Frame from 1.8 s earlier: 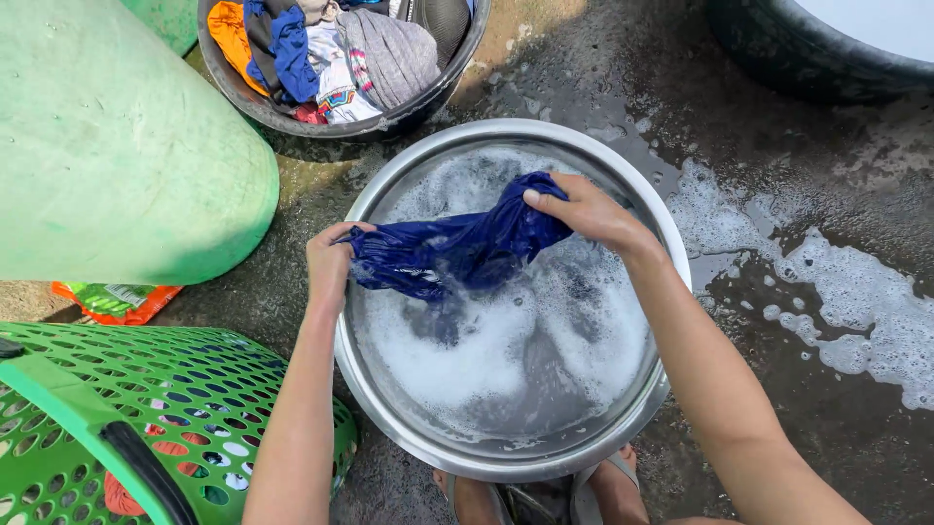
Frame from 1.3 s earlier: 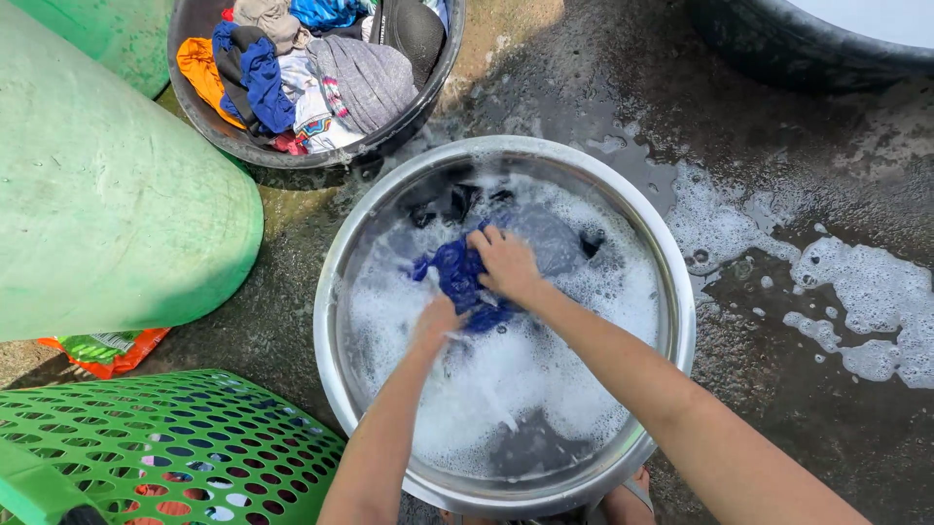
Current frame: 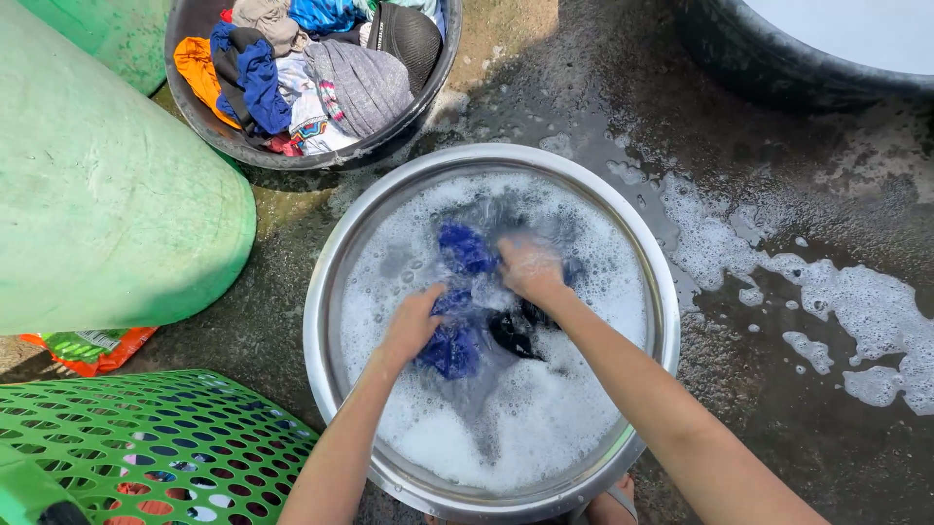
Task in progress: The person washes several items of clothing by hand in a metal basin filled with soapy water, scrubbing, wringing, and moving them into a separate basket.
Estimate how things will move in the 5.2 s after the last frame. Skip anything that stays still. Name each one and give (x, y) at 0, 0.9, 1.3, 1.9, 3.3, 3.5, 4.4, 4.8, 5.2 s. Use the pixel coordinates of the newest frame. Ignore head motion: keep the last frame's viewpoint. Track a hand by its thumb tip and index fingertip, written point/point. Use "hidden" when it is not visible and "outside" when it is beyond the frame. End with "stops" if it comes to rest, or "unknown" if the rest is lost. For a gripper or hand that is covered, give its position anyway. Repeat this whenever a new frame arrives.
dark blue garment: (457, 303) (439, 251) (430, 282) (441, 298) (468, 240) (474, 259) (448, 257) (447, 243) (419, 203)
left hand: (434, 321)/(434, 298) (470, 280)/(441, 262) (406, 253)/(431, 232) (406, 259)/(442, 252) (416, 263)/(424, 198) (450, 282)/(493, 233) (437, 209)/(440, 204) (413, 187)/(430, 201) (505, 316)/(486, 325)
right hand: (492, 275)/(502, 247) (479, 277)/(498, 259) (358, 354)/(390, 352) (363, 384)/(388, 380) (512, 195)/(518, 197) (505, 231)/(472, 248) (509, 222)/(432, 238) (451, 215)/(460, 219) (450, 403)/(447, 395)

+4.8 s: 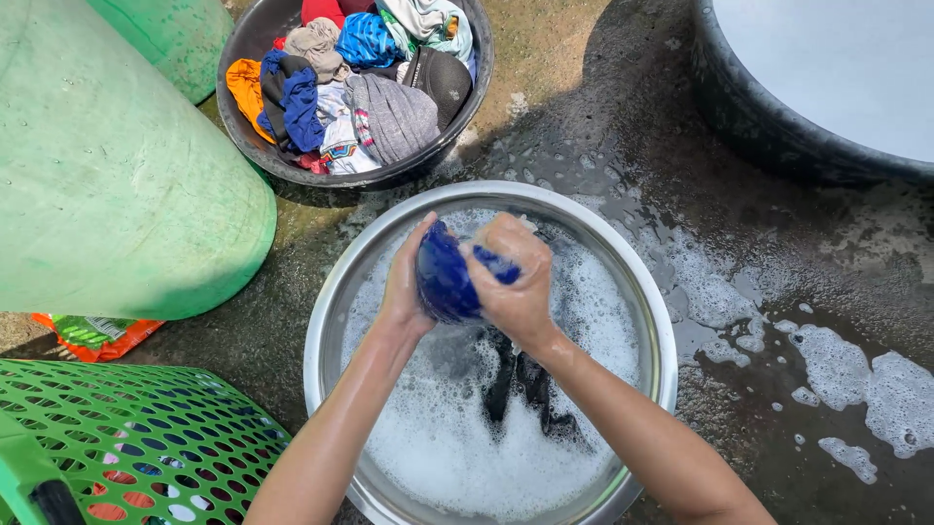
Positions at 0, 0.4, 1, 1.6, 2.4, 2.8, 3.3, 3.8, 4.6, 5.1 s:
dark blue garment: (455, 274) (432, 232) (409, 189) outside hidden hidden hidden hidden hidden hidden
black garment: (521, 382) (521, 382) (521, 382) (521, 382) (462, 340) (480, 299) (454, 323) (469, 313) stops
left hand: (429, 217)/(444, 233) (503, 351)/(484, 358) (331, 160)/(390, 166) (420, 280)/(423, 274) (417, 303)/(417, 294) (490, 357)/(451, 320) (375, 306)/(365, 299) (422, 321)/(429, 313) (368, 292)/(386, 303) (402, 302)/(402, 304)
right hand: (464, 249)/(473, 254) (441, 434)/(439, 425) (448, 140)/(433, 152) (460, 352)/(451, 319) (512, 277)/(512, 238) (503, 321)/(507, 292) (535, 257)/(549, 264) (515, 329)/(517, 306) (583, 221)/(573, 230) (442, 299)/(434, 268)

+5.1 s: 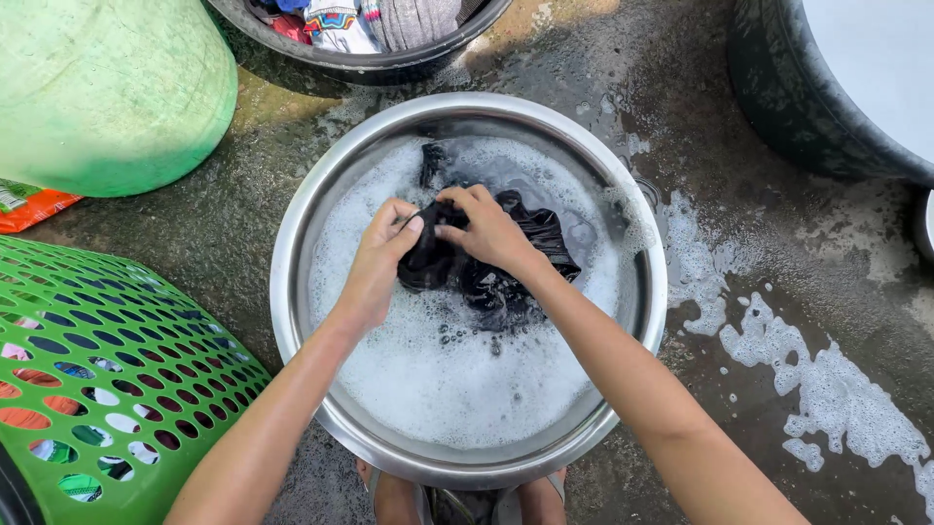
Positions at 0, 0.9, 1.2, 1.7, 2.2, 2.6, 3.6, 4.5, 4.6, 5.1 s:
black garment: (489, 251) (456, 247) (480, 267) (484, 257) (488, 245) (782, 274) (488, 345) (742, 107) (837, 185) (524, 250)
left hand: (421, 222)/(419, 224) (367, 286)/(363, 201) (469, 286)/(462, 231) (470, 311)/(473, 272) (422, 232)/(421, 177) unknown
right hand: (451, 229)/(449, 193) (547, 211)/(543, 220) (479, 271)/(520, 216) (506, 319)/(511, 278) (549, 222)/(540, 217) unknown

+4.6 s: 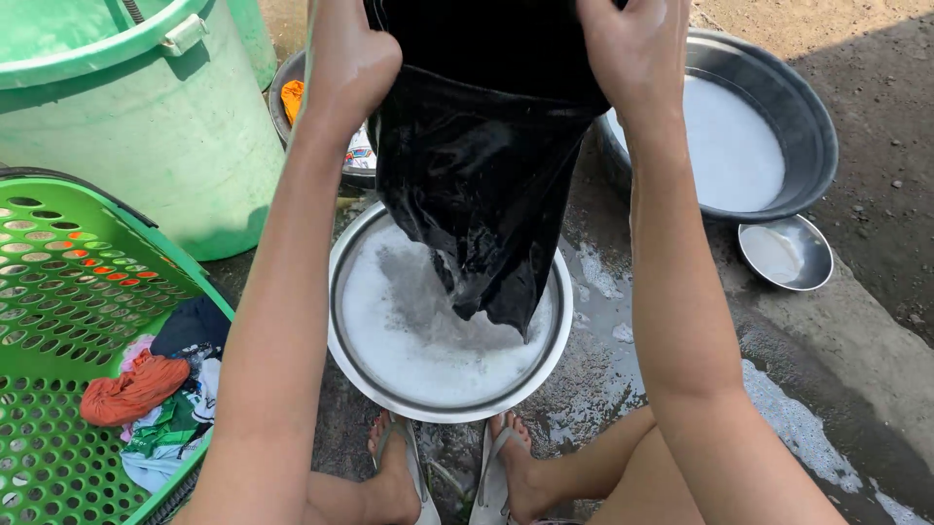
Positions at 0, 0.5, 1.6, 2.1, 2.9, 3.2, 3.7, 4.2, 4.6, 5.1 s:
black garment: (485, 160) (475, 296) (484, 286) (497, 238) (473, 255) (425, 239) (402, 273) (437, 309) (418, 303) (420, 124)
left hand: (370, 40)/outside (453, 321)/(456, 278) (477, 297)/(438, 226) (415, 224)/(395, 204) (527, 231)/(537, 219) (387, 204)/(401, 201) (440, 248)/(438, 251) (466, 313)/(467, 314) (429, 261)/(424, 266) (337, 115)/(349, 119)
right hand: outside/(608, 10) (475, 292)/(504, 280) (461, 231)/(463, 240) (589, 179)/(573, 182) (492, 227)/(485, 222) (476, 194)/(469, 197) (386, 286)/(390, 286) (400, 338)/(401, 332) (430, 299)/(444, 294) (478, 108)/(476, 105)

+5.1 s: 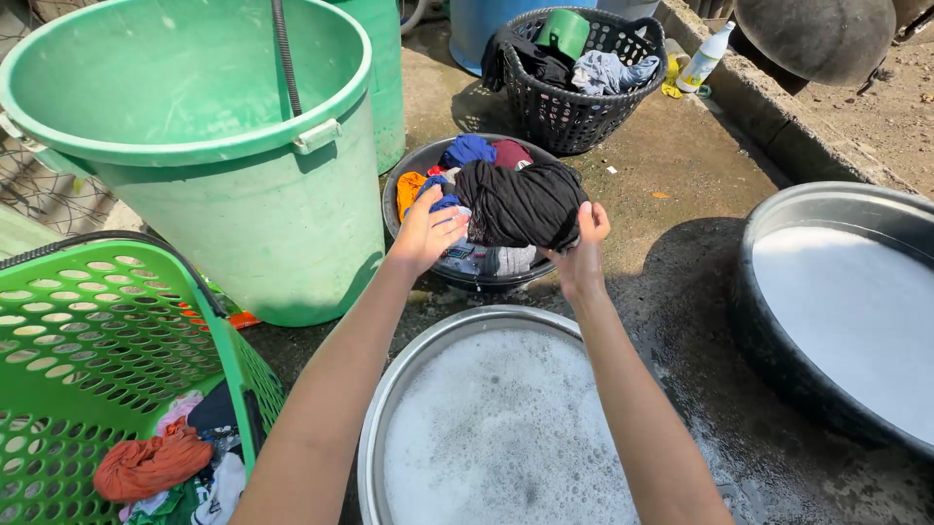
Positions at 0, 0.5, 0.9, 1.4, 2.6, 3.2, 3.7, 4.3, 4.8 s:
black garment: (518, 204) (467, 182) stops
rust-orange garment: (150, 462) (150, 462) (178, 416) (120, 376) (494, 356) (443, 408) stops
light blue garment with green trim: (168, 508) (168, 508) (168, 508) (168, 508) (168, 508) (176, 498) (143, 478) (217, 360) (66, 396)
left hand: (438, 188)/(448, 191) (186, 259)/(200, 256) (225, 439)/(229, 368) (146, 316)/(116, 325) (335, 269)/(342, 278) (141, 408)/(150, 400) (134, 385)/(143, 380) (250, 371)/(253, 374) (33, 269)/(85, 267)
right hand: (589, 210)/(586, 203) (199, 328)/(193, 281) (211, 316)/(208, 307) (123, 383)/(120, 320) (607, 279)/(603, 289) (198, 445)/(184, 448) (198, 396)/(199, 378) (183, 294)/(183, 268) (156, 282)/(161, 270)

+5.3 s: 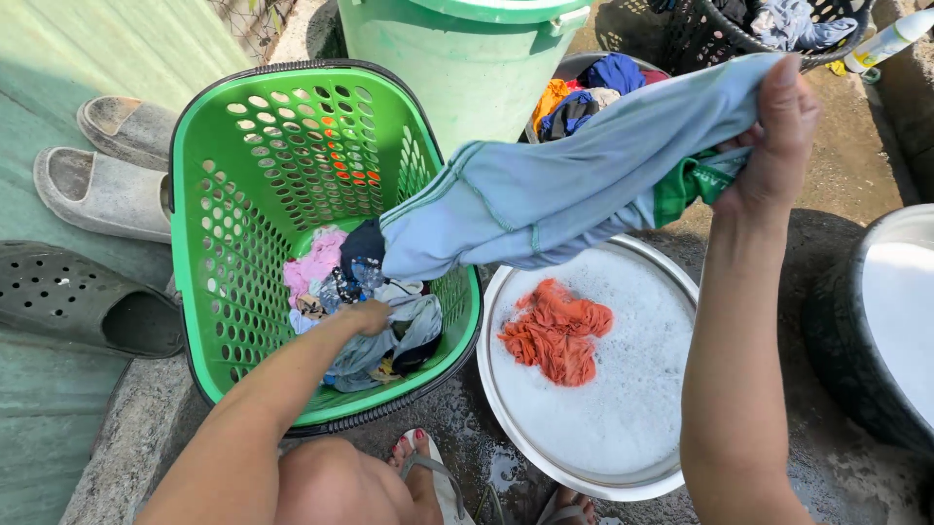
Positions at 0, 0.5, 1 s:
light blue garment with green trim: (576, 175) (589, 256) (713, 291)
grey-blue garment with black panel: (391, 328) (481, 212) (667, 190)
left hand: (391, 327)/(389, 313) (455, 92)/(472, 107) (739, 58)/(742, 87)
right hand: (814, 79)/(759, 116) (673, 190)/(679, 211) (761, 220)/(764, 222)

